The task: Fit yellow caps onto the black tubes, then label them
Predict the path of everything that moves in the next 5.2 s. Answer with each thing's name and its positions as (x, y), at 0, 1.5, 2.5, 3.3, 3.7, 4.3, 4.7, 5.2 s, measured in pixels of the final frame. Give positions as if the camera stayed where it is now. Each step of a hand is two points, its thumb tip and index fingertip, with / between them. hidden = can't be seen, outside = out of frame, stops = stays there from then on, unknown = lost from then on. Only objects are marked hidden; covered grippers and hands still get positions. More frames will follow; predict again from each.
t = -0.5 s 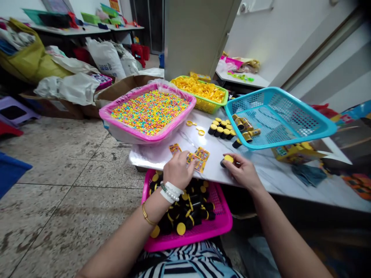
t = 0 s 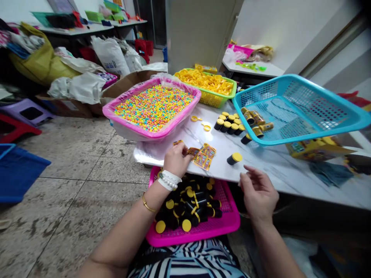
black tube with yellow cap: (234, 159) (234, 159) (234, 159) (229, 159) (232, 160) (231, 161) (234, 162) (220, 178)
yellow printed label sleeve: (193, 151) (210, 173) (206, 183) (198, 184) (201, 180) stops
left hand: (190, 156)/(188, 155) (203, 174)/(204, 178) (205, 181)/(206, 182) (197, 181)/(195, 186) (199, 178)/(197, 184) (199, 178)/(200, 181) (195, 175)/(195, 179) (197, 178)/(197, 181)
right hand: (243, 174)/(246, 167) (215, 175)/(214, 181) (244, 157)/(241, 154) (231, 158)/(229, 155) (233, 162)/(232, 157) (234, 159)/(232, 157) (232, 162)/(231, 157) (223, 180)/(224, 169)

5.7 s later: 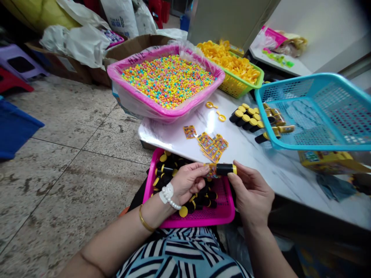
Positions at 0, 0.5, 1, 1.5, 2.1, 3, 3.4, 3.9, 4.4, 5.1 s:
black tube with yellow cap: (226, 169) (220, 169) (217, 178) (209, 183) (204, 183) (200, 192) (203, 193) (206, 196) (206, 193) (202, 194)
yellow printed label sleeve: (211, 171) (207, 171) (207, 176) (200, 181) (200, 182) (198, 191) (202, 192) (205, 193) (205, 190) (202, 192)
left hand: (211, 168)/(208, 171) (208, 167)/(205, 170) (204, 173)/(202, 175) (207, 189)/(204, 178) (212, 179)/(213, 177) (206, 200)/(204, 189) (209, 201)/(210, 186) (212, 194)/(206, 192) (208, 187)/(203, 196) (207, 185)/(203, 197)
right hand: (229, 175)/(234, 165) (225, 174)/(229, 164) (219, 184)/(225, 174) (214, 192)/(222, 179) (209, 190)/(212, 177) (207, 200)/(207, 189) (208, 202)/(212, 193) (212, 204)/(213, 196) (209, 201)/(211, 197) (210, 203)/(209, 199)

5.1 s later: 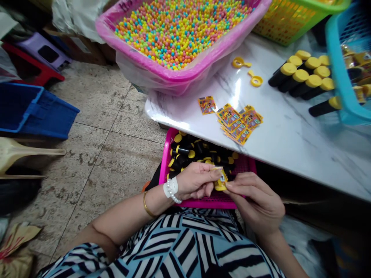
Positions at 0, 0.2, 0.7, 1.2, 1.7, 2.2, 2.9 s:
black tube with yellow cap: (220, 179) (219, 177) (221, 173) (218, 176) (217, 171) (215, 180) (212, 175)
yellow printed label sleeve: (220, 177) (219, 174) (218, 169) (218, 174) (220, 173) (217, 179) (213, 175)
left hand: (227, 171)/(221, 181) (225, 167)/(217, 180) (226, 165)/(219, 177) (224, 169)/(218, 179) (222, 172)/(221, 170) (228, 188)/(225, 179) (220, 179)/(216, 177)
right hand: (229, 190)/(228, 187) (228, 186)/(224, 182) (225, 179)/(226, 175) (224, 187)/(224, 185) (223, 185)/(227, 175) (224, 190)/(227, 179) (220, 186)/(223, 174)

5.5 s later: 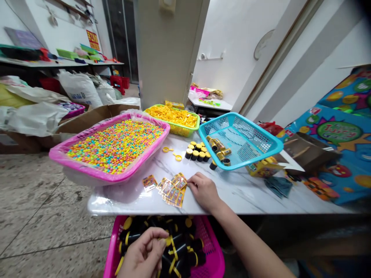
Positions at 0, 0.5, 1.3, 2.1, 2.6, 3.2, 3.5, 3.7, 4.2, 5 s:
yellow printed label sleeve: (180, 181) (181, 179) (167, 238) (158, 243) (158, 249) (156, 245) (153, 243) (149, 242) (152, 249) (159, 196)
left hand: (167, 239)/(168, 240) (167, 224)/(167, 225) (167, 235)/(166, 242) (158, 246)/(157, 259) (152, 251)/(155, 252) (153, 248)/(153, 250) (154, 247)/(154, 248) (150, 244)/(148, 251) (154, 242)/(156, 247) (160, 194)/(157, 197)
right hand: (189, 183)/(187, 185) (189, 176)/(188, 179) (175, 228)/(172, 233) (171, 231)/(164, 238) (169, 238)/(166, 247) (166, 241)/(164, 253) (162, 244)/(163, 259) (159, 244)/(161, 261) (177, 171)/(178, 172) (190, 157)/(186, 155)

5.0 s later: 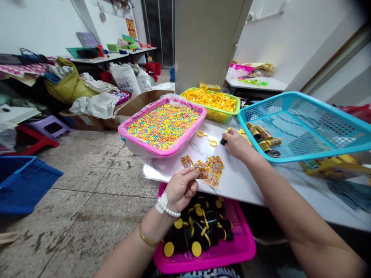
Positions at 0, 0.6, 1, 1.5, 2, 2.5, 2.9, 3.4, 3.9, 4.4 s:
yellow printed label sleeve: (202, 171) (192, 172) (203, 182) (205, 192) (207, 198) (209, 204) (211, 209) (205, 216) (213, 222) (211, 223)
black tube with yellow cap: (224, 140) (226, 155) (217, 183) (216, 195) (210, 199) (211, 206) (214, 210) (207, 216) (215, 223) (212, 224)
left hand: (201, 170)/(197, 172) (198, 175)/(193, 177) (203, 180)/(200, 184) (203, 191)/(200, 183) (220, 206)/(215, 195) (219, 211)/(216, 202) (222, 215)/(222, 205) (212, 214)/(210, 217) (209, 209)/(212, 221) (212, 216)/(212, 228)
right hand: (226, 141)/(222, 139) (228, 161)/(224, 149) (219, 190)/(216, 179) (217, 204)/(216, 191) (219, 207)/(213, 190) (223, 217)/(219, 204) (220, 216)/(222, 206) (212, 223)/(212, 216) (221, 227)/(219, 221) (220, 230)/(218, 223)

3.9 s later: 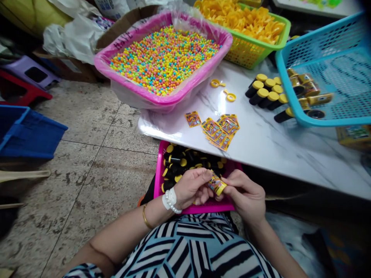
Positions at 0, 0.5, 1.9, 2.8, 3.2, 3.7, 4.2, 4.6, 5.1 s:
black tube with yellow cap: (217, 185) (213, 185) (216, 181) (353, 67) hidden hidden hidden hidden hidden
yellow printed label sleeve: hidden hidden hidden (225, 121) (224, 121) (234, 141) (222, 143) (218, 136) (213, 137)
black tube with yellow cap: (259, 97) (259, 97) (259, 97) (259, 97) (259, 97) (259, 97) (259, 97) (256, 94) (250, 107)
left hand: (213, 172)/(213, 182) (215, 178)/(212, 188) (215, 172)/(214, 183) (225, 142)/(225, 147) (228, 125)/(225, 129) (226, 140)/(223, 144) (225, 144)/(223, 147) (214, 137)/(200, 132) (211, 136)/(197, 136)
right hand: (223, 188)/(222, 183) (221, 190)/(221, 185) (221, 189)/(218, 185) (234, 119)/(229, 117) (237, 127)/(234, 119) (244, 137)/(238, 152) (229, 147)/(223, 155) (255, 96)/(262, 93) (249, 109)/(252, 101)

